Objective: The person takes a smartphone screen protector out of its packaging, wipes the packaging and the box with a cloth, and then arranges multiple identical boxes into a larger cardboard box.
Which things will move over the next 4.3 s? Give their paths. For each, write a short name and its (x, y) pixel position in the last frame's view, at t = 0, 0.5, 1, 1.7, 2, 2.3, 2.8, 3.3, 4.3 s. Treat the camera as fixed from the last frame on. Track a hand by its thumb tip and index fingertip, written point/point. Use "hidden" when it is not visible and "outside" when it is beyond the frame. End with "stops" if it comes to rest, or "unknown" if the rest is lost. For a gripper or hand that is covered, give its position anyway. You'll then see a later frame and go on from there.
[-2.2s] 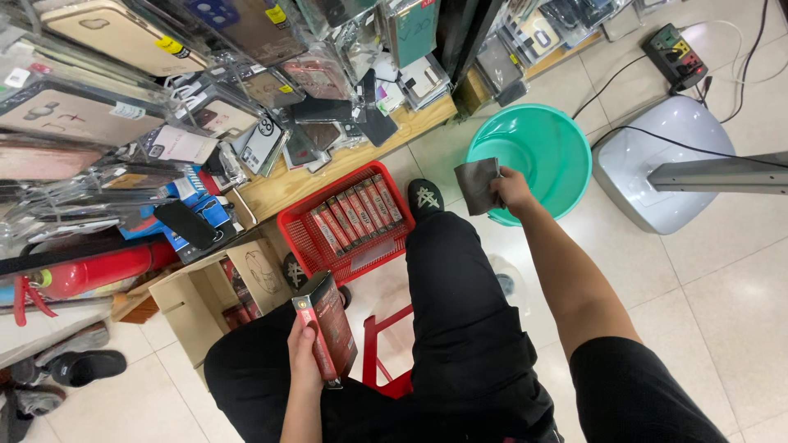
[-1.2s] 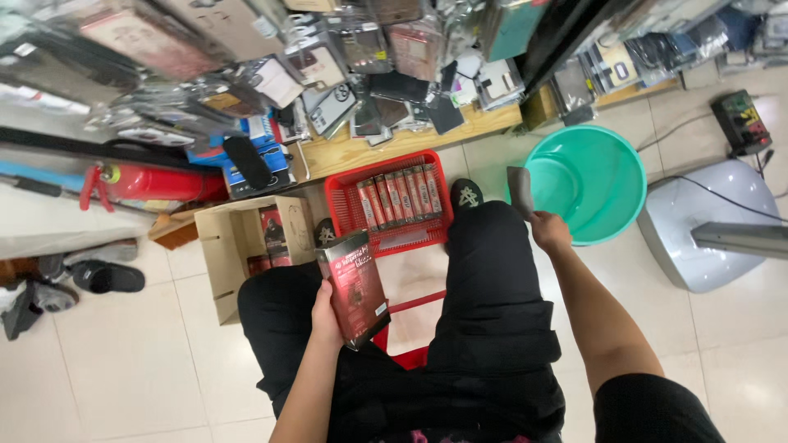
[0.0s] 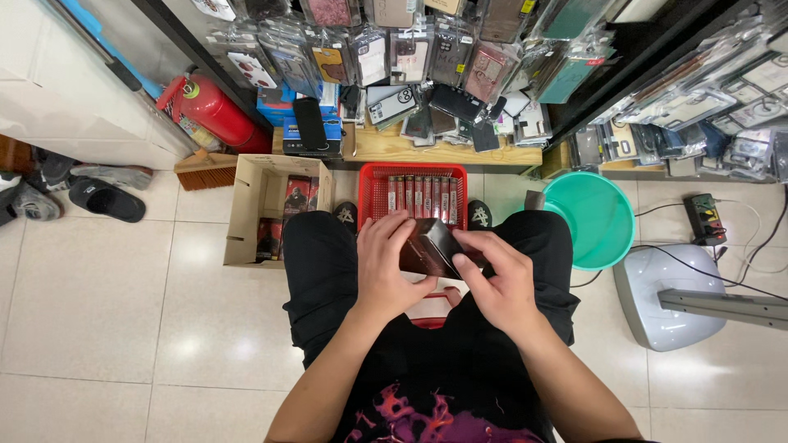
red and black screen protector box: (430, 250) (429, 256) (427, 257) (430, 265) (428, 257) (433, 257) (413, 249) (414, 248) (371, 206)
white paper sleeve: hidden hidden hidden hidden hidden hidden hidden (433, 266) (513, 203)
left hand: (434, 269)/(414, 219) (421, 276)/(420, 228) (420, 276)/(422, 231) (421, 291)/(415, 230) (426, 290)/(418, 245) (427, 283)/(417, 240) (438, 278)/(373, 285) (430, 258)/(422, 250) (396, 217)/(335, 181)
right hand: (457, 253)/(455, 234) (454, 264)/(450, 241) (454, 271)/(451, 241) (482, 259)/(458, 215) (466, 272)/(438, 263) (439, 296)/(451, 290) (449, 316)/(451, 311) (452, 275)/(447, 267) (563, 190)/(562, 191)

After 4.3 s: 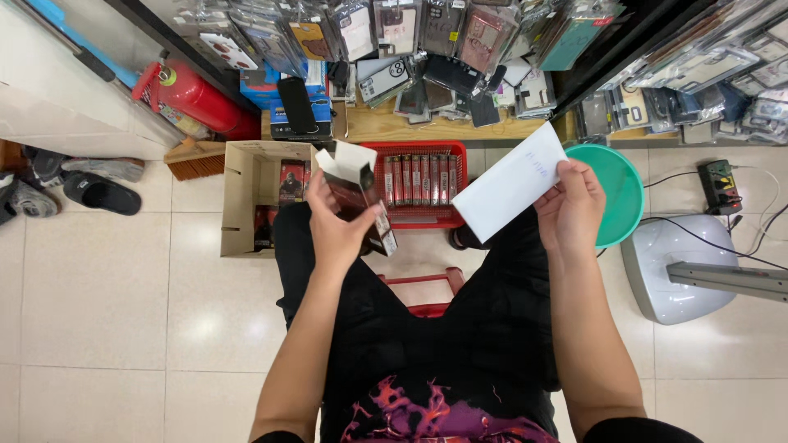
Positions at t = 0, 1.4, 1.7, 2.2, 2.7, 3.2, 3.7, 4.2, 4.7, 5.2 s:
red and black screen protector box: (356, 197) (396, 180) stops
white paper sleeve: (511, 183) (459, 187) (455, 186) (399, 213) (403, 257) (405, 277) (432, 323) (444, 355) (440, 344) (417, 329)
black glass screen protector: hidden hidden hidden hidden hidden (402, 211) (444, 249) (469, 240) (449, 268) (419, 294)
left hand: (384, 207)/(317, 171) (401, 208)/(386, 203) (419, 184)/(422, 193) (396, 206)/(405, 200) (378, 230)/(443, 226) (389, 267)/(449, 274) (412, 289)/(475, 311) (432, 316)/(493, 336) (413, 266)/(475, 273) (386, 253)/(452, 259)
right hand: (565, 167)/(564, 169) (490, 162)/(488, 165) (486, 160)/(484, 162) (448, 218)/(440, 212) (417, 290)/(414, 300) (416, 308)/(408, 301) (495, 268)/(426, 214) (523, 193)/(467, 179) (492, 195)/(441, 192) (477, 256)/(441, 208)

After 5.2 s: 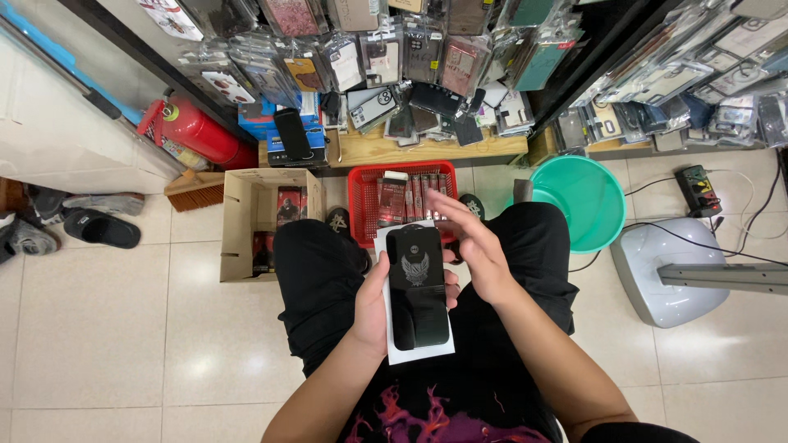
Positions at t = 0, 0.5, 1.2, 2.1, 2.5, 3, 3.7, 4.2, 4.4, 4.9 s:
white paper sleeve: (417, 320) (405, 295) (403, 297) (401, 296) (411, 313) (395, 289) (412, 308) (402, 295) (402, 297) (395, 288)
black glass screen protector: (417, 287) (406, 282) (403, 288) (404, 287) (414, 300) (397, 278) (415, 299) (410, 294) (410, 289) (405, 284)
left hand: (384, 249)/(446, 253) (365, 236)/(417, 232) (369, 245)/(429, 231) (361, 244)/(425, 230) (379, 263)/(435, 259) (354, 241)/(414, 236) (381, 270)/(424, 253) (395, 266)/(413, 239) (384, 262)/(401, 236) (364, 257)/(400, 240)
right hand: (468, 241)/(433, 204) (419, 327)/(392, 268) (424, 346)/(389, 296) (412, 347)/(380, 298) (440, 295)/(414, 233) (403, 364)/(368, 321) (419, 303)/(391, 251) (429, 281)/(411, 223) (423, 285)/(413, 220) (412, 277)/(407, 218)

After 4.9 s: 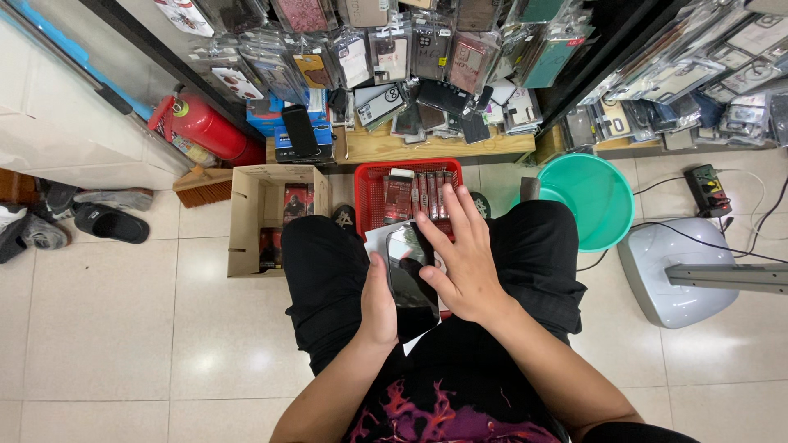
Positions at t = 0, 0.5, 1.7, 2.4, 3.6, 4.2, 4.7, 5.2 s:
white paper sleeve: (401, 284) (406, 263) (424, 300) (413, 286) (406, 280) (412, 269) (402, 278) (429, 286)
black glass screen protector: (412, 279) hidden (424, 267) (405, 278) (376, 259) (380, 260) (372, 263) (404, 288)
left hand: (372, 253)/(407, 236) (398, 250)/(405, 227) (440, 276)/(420, 224) (397, 235)/(401, 214) (326, 231)/(358, 204) (329, 238)/(354, 210) (321, 238)/(349, 202) (360, 252)/(404, 217)
right hand: (419, 273)/(415, 214) (413, 264)/(428, 212) (445, 288)/(427, 223) (413, 356)/(391, 297) (440, 342)/(419, 290) (411, 367)/(388, 319) (450, 343)/(418, 285) (457, 303)/(423, 248)

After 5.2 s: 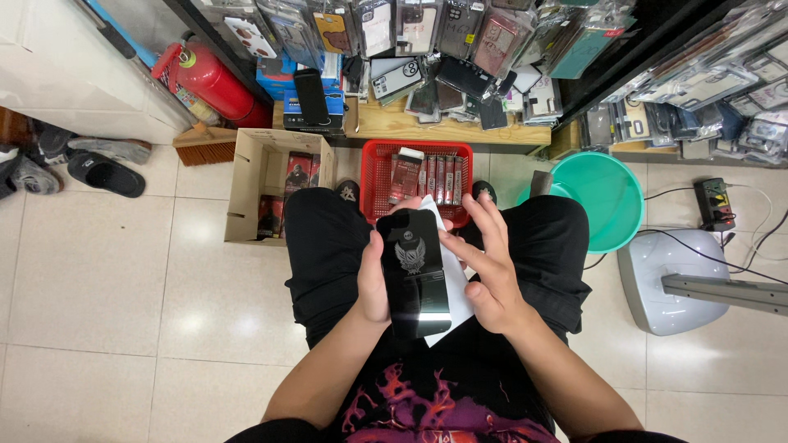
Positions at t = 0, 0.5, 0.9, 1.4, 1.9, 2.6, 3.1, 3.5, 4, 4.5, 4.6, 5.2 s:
white paper sleeve: (442, 273) (440, 285) (428, 245) (406, 236) (397, 245) (389, 249) (395, 248) (400, 239) (410, 255) (424, 252) stops
black glass screen protector: (415, 272) (429, 276) (439, 251) (418, 246) (461, 241) (491, 238) (488, 229) (466, 226) (458, 232) (485, 223) stops
left hand: (375, 231)/(421, 198) (408, 259)/(437, 210) (452, 289)/(422, 200) (439, 247)/(401, 193) (392, 230)/(381, 183) (383, 228)/(398, 198) (386, 222)/(407, 198) (389, 220)/(405, 208) (403, 225)/(404, 211) (429, 239)/(432, 228) (434, 246)/(431, 227) (434, 251)/(440, 237)
right hand: (472, 294)/(440, 233) (481, 272)/(450, 215) (478, 330)/(444, 252) (432, 298)/(455, 227) (495, 255)/(453, 225) (530, 249)/(459, 252) (527, 239)/(457, 244) (455, 264)/(483, 201) (441, 258)/(492, 207) (464, 268)/(510, 181) (469, 257)/(509, 175) (477, 250)/(514, 172)

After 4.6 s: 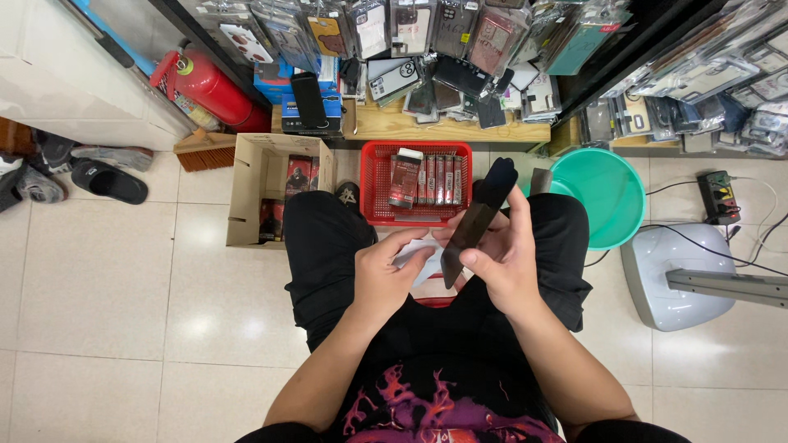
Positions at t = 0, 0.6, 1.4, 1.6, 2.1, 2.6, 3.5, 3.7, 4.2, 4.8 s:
white paper sleeve: (421, 256) (426, 257) (429, 251) (437, 246) (439, 243) (440, 241) (427, 278) (427, 278) (434, 274) (408, 244)
black glass screen protector: (478, 223) (479, 221) (501, 214) (505, 207) (497, 214) (495, 210) (435, 226) hidden hidden hidden
left hand: (430, 249)/(426, 229) (430, 253)/(435, 239) (429, 246)/(436, 242) (429, 248)/(436, 242) (430, 245)/(435, 242) (432, 244)/(439, 242) (428, 240)/(426, 249) (430, 237)/(428, 244) (442, 253)/(430, 248) (374, 180)/(388, 189)
right hand: (462, 260)/(502, 176) (471, 252)/(507, 172) (502, 233)/(514, 177) (501, 223)/(520, 175) (478, 228)/(534, 177) (450, 234)/(542, 181) (441, 251)/(438, 216) (439, 258)/(435, 229) (445, 247)/(441, 237) (413, 294)/(412, 312)

